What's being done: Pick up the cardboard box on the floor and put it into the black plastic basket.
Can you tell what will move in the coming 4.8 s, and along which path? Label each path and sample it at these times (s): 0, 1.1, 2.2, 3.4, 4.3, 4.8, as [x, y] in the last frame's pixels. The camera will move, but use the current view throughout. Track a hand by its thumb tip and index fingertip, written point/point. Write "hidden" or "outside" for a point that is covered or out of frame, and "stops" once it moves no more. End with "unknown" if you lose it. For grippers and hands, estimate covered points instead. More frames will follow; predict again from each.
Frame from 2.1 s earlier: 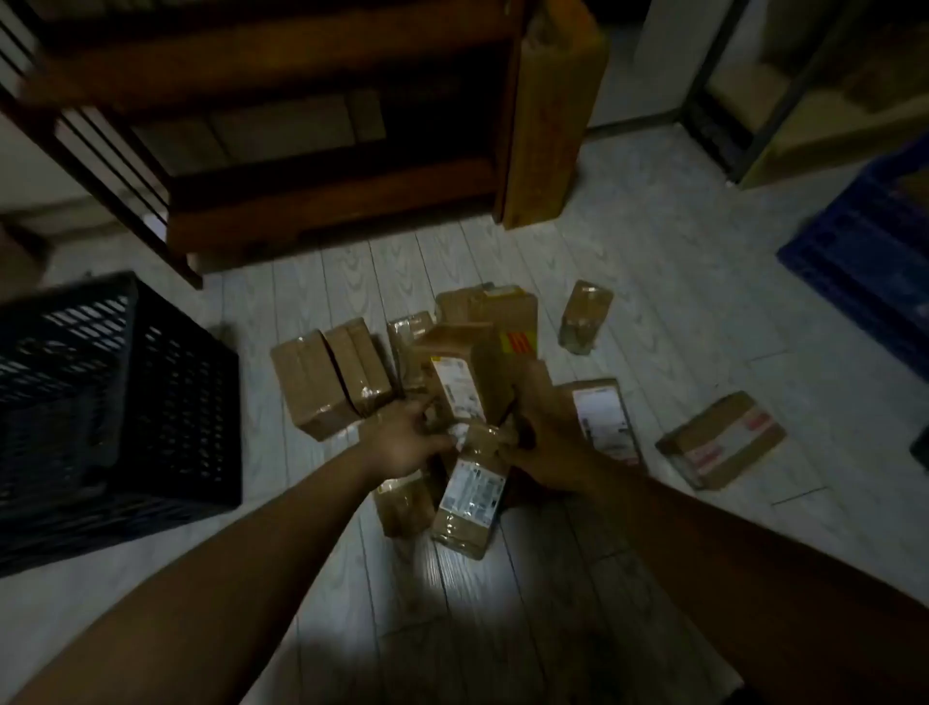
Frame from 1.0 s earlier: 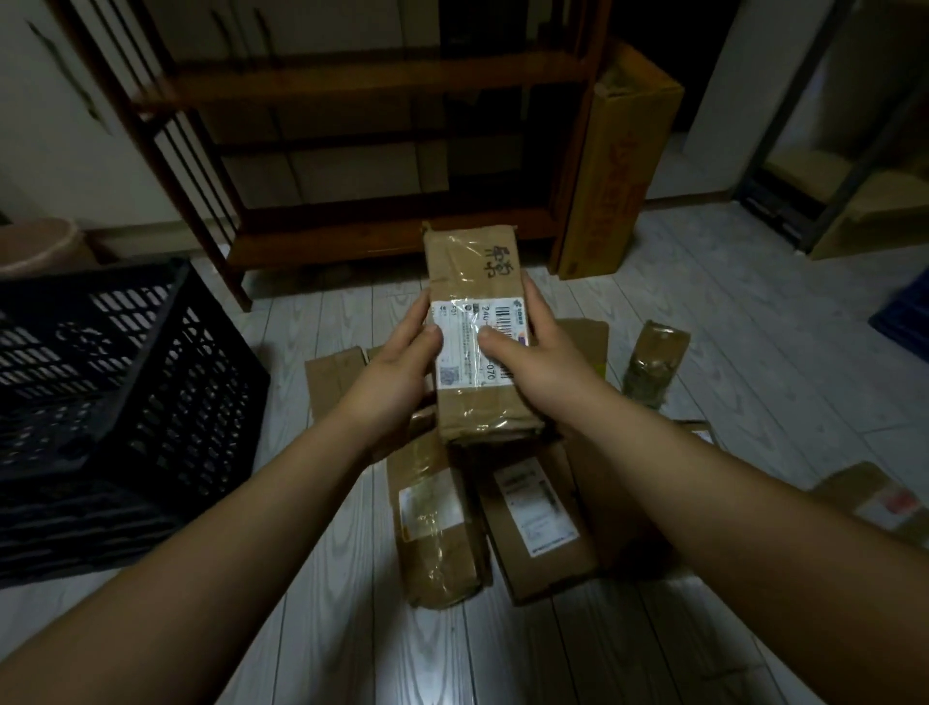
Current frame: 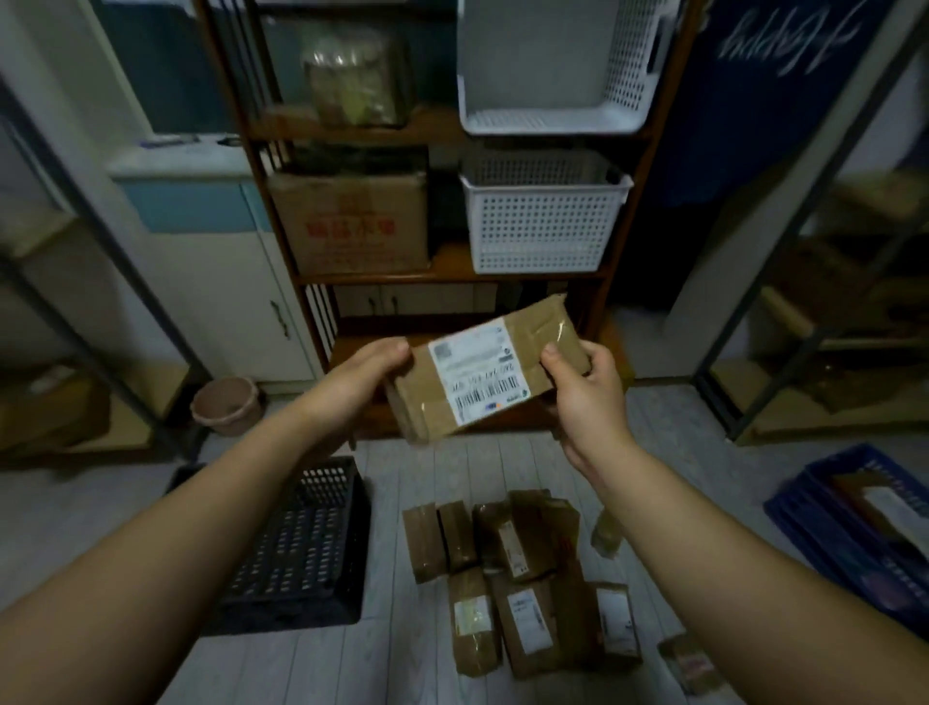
long taped cardboard box with white label: [486, 371] [12, 354] [203, 463] [240, 520] stops
left hand: [416, 342]/[419, 342] outside [162, 459]/[161, 445] [226, 539]/[221, 526] [183, 478]/[188, 459] [129, 387]/[148, 356]
right hand: [541, 345]/[554, 339] [24, 353]/[69, 312] [209, 474]/[233, 447] [248, 539]/[258, 528] [239, 472]/[251, 465] [233, 406]/[286, 385]

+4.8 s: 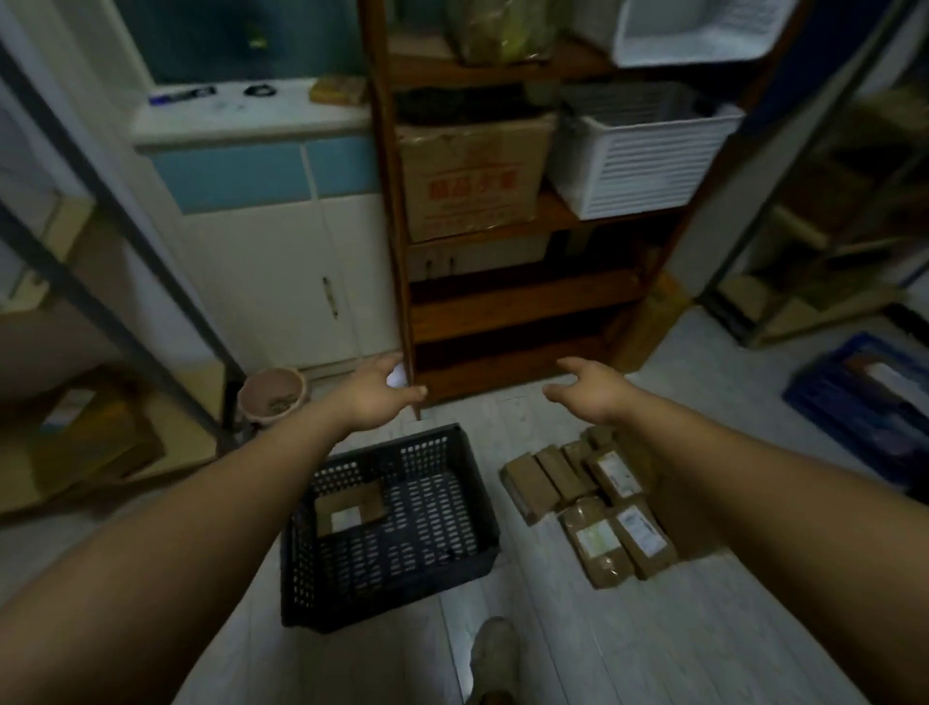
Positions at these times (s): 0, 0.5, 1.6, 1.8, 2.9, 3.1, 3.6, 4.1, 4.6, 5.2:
flat cardboard mailer box with red stamp: hidden [682, 517] [682, 517] [682, 517] [682, 517] [686, 527] [681, 529] [677, 527] [736, 484] [909, 408]
left hand: [427, 382]/[398, 348] [731, 410]/[684, 342] [903, 439]/[837, 413] [890, 448]/[834, 431] [723, 530]/[693, 515] [710, 533]/[679, 512] [699, 535]/[679, 509] [693, 531]/[677, 508] [757, 499]/[721, 473] outside
right hand: [542, 382]/[560, 354] [853, 473]/[857, 421] outside outside [722, 527]/[709, 512] [723, 528]/[709, 514] [720, 527]/[709, 514] [718, 529]/[708, 514] [785, 493]/[766, 477] outside

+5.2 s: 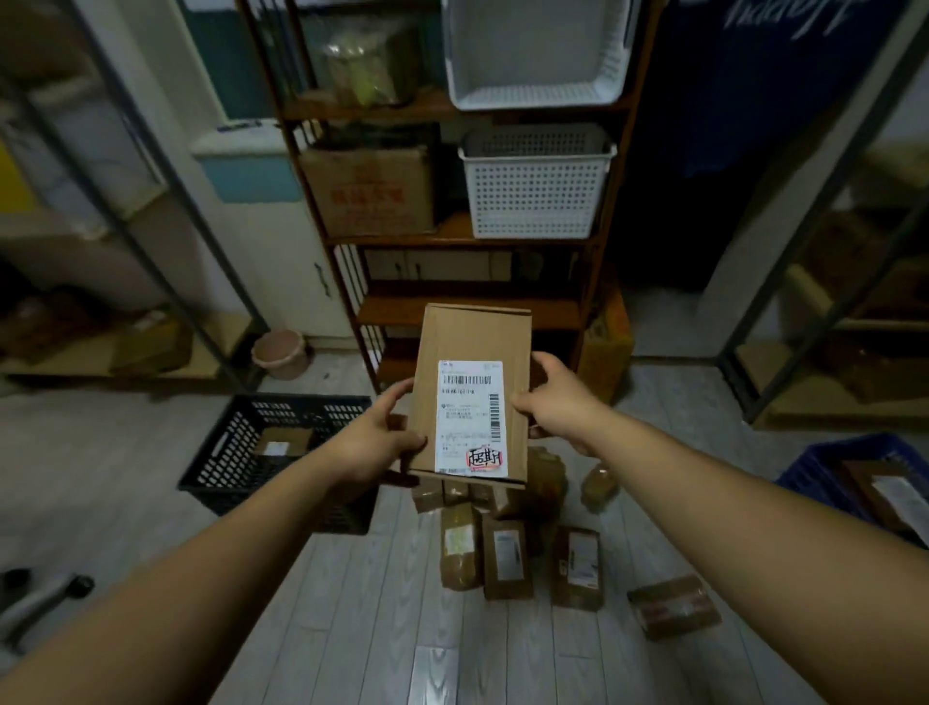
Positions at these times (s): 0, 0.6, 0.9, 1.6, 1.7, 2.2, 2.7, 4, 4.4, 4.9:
flat cardboard mailer box with red stamp: [472, 394] [211, 338] [144, 327] [216, 314] [225, 322] [296, 416] [331, 446] stops
left hand: [424, 436]/[420, 375] [122, 381]/[117, 349] [47, 348]/[41, 322] [169, 327]/[178, 303] [188, 330]/[198, 313] [267, 423]/[276, 416] [308, 454]/[312, 446] [261, 401]/[266, 391] [195, 349]/[204, 331] [193, 340]/[228, 307]
right hand: [506, 396]/[526, 349] [271, 328]/[300, 302] [199, 332]/[228, 307] [238, 329]/[268, 310] [240, 340]/[272, 323] [305, 428]/[321, 421] [342, 461]/[350, 453] [294, 411]/[294, 414] [250, 351]/[285, 343] [262, 393]/[314, 382]

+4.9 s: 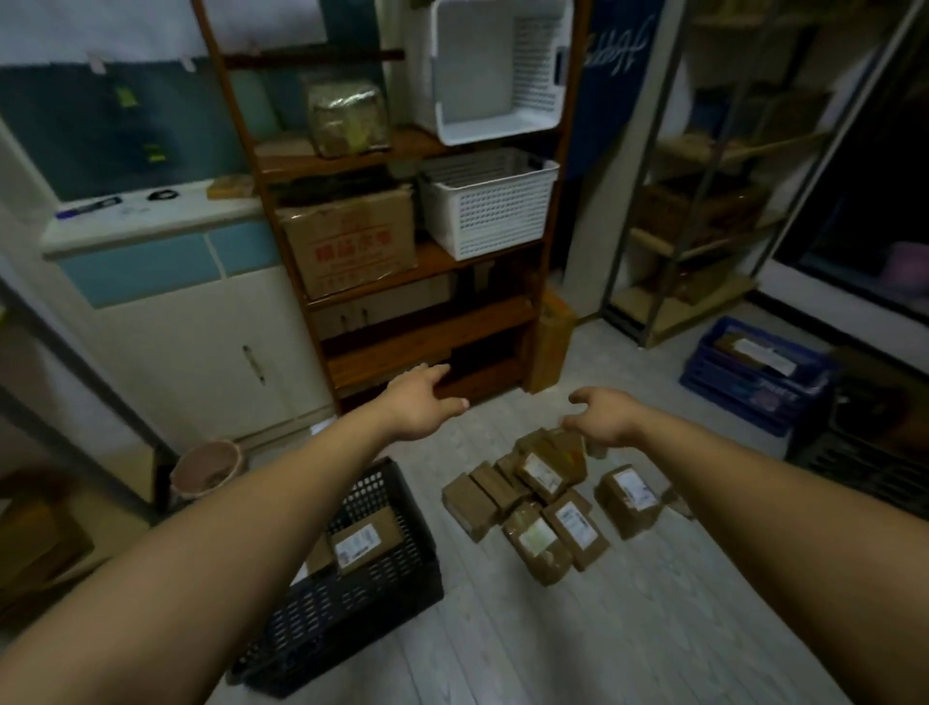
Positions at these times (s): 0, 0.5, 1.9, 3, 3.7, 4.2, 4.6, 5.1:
cardboard box with white label and red sticker: [629, 499] [629, 499] [629, 499] [615, 457] [659, 340] [709, 293] [607, 300] [399, 407]
left hand: [468, 397]/[446, 361] [750, 403]/[702, 365] [692, 448]/[660, 439] [638, 479]/[623, 461] [693, 358]/[673, 330] [748, 299]/[718, 268] [647, 322]/[587, 286] [387, 450]/[321, 420]
right hand: [558, 415]/[571, 391] [826, 432]/[821, 402] [724, 439]/[714, 428] [648, 471]/[640, 451] [706, 355]/[703, 316] [777, 256]/[769, 243] [687, 277]/[665, 262] [468, 395]/[451, 357]

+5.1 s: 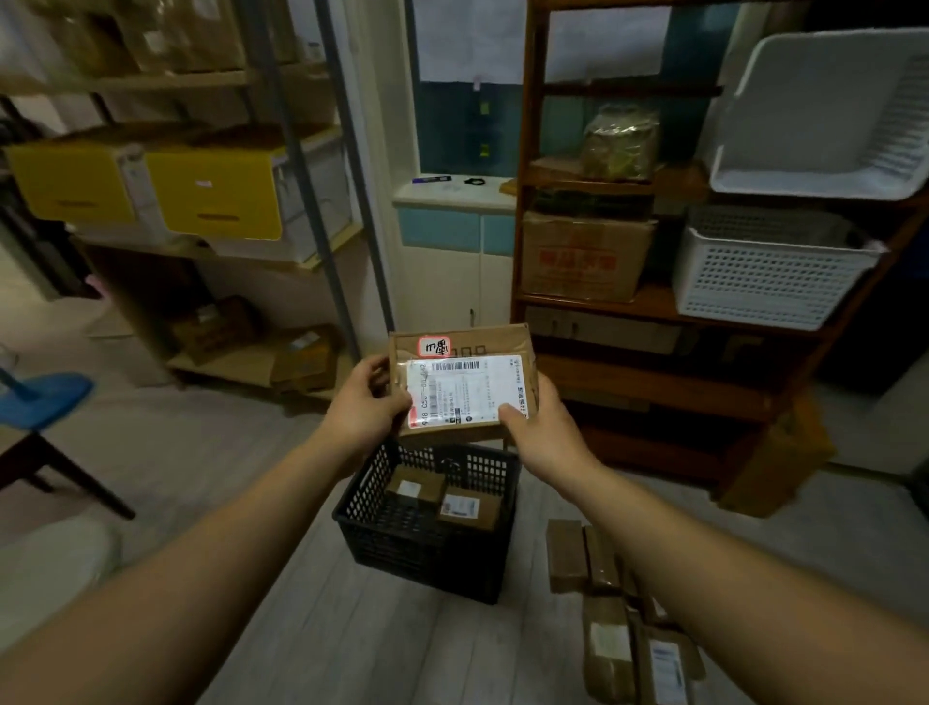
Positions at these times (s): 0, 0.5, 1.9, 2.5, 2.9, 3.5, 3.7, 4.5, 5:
cardboard box with white label and red sticker: [463, 382] [419, 337] [391, 452] [391, 505] stops
left hand: [411, 394]/[391, 351] [376, 340]/[365, 313] [376, 453]/[379, 427] [375, 508]/[382, 492] [381, 515]/[378, 499] [356, 444]/[353, 428] [347, 423]/[350, 407] [610, 529]/[629, 466] outside
right hand: [504, 400]/[519, 366] [447, 344]/[459, 327] [393, 459]/[400, 452] [389, 515]/[403, 513] [380, 515]/[397, 517] [405, 453]/[417, 452] [400, 439]/[409, 439] [730, 672]/[792, 649] outside

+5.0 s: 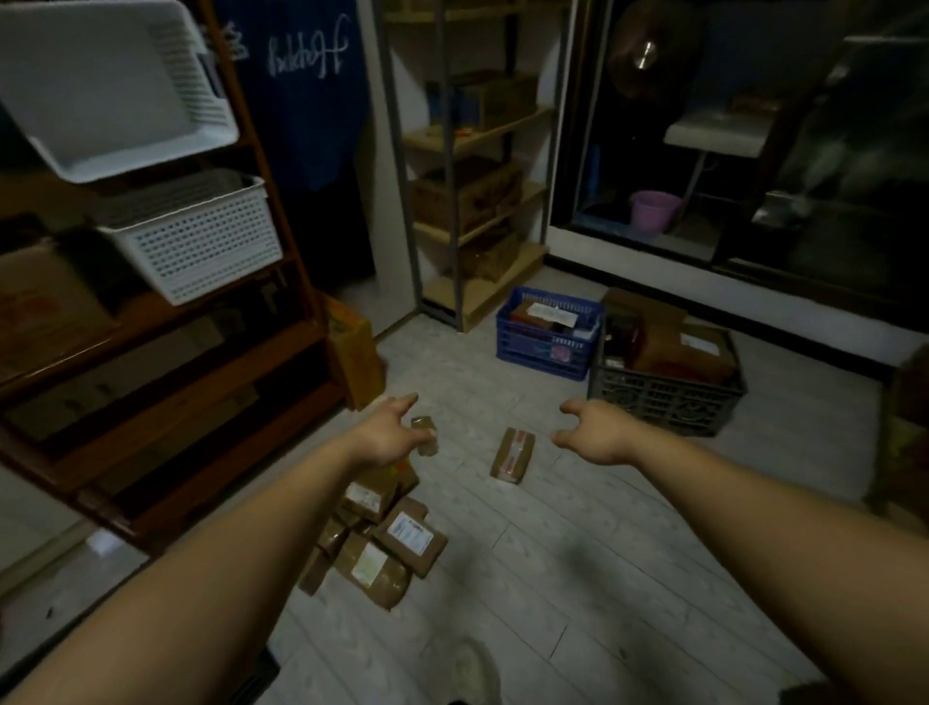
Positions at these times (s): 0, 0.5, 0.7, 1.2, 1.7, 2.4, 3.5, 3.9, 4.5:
cardboard box with red and white tape: [512, 455] [512, 455] [512, 455] [512, 455] [512, 455] [497, 442] [384, 208] [259, 227] outside
left hand: [436, 428]/[417, 389] [475, 336]/[456, 328] [465, 327]/[445, 325] [486, 351]/[460, 358] [501, 429]/[481, 435] [497, 438]/[475, 436] [395, 214]/[340, 173] [266, 250]/[156, 194] outside
right hand: [547, 431]/[562, 402] [559, 331]/[571, 323] [547, 314]/[553, 306] [531, 323]/[526, 320] [525, 405]/[524, 400] [515, 429]/[510, 425] [436, 181]/[434, 161] [332, 197]/[329, 163] [4, 402]/outside

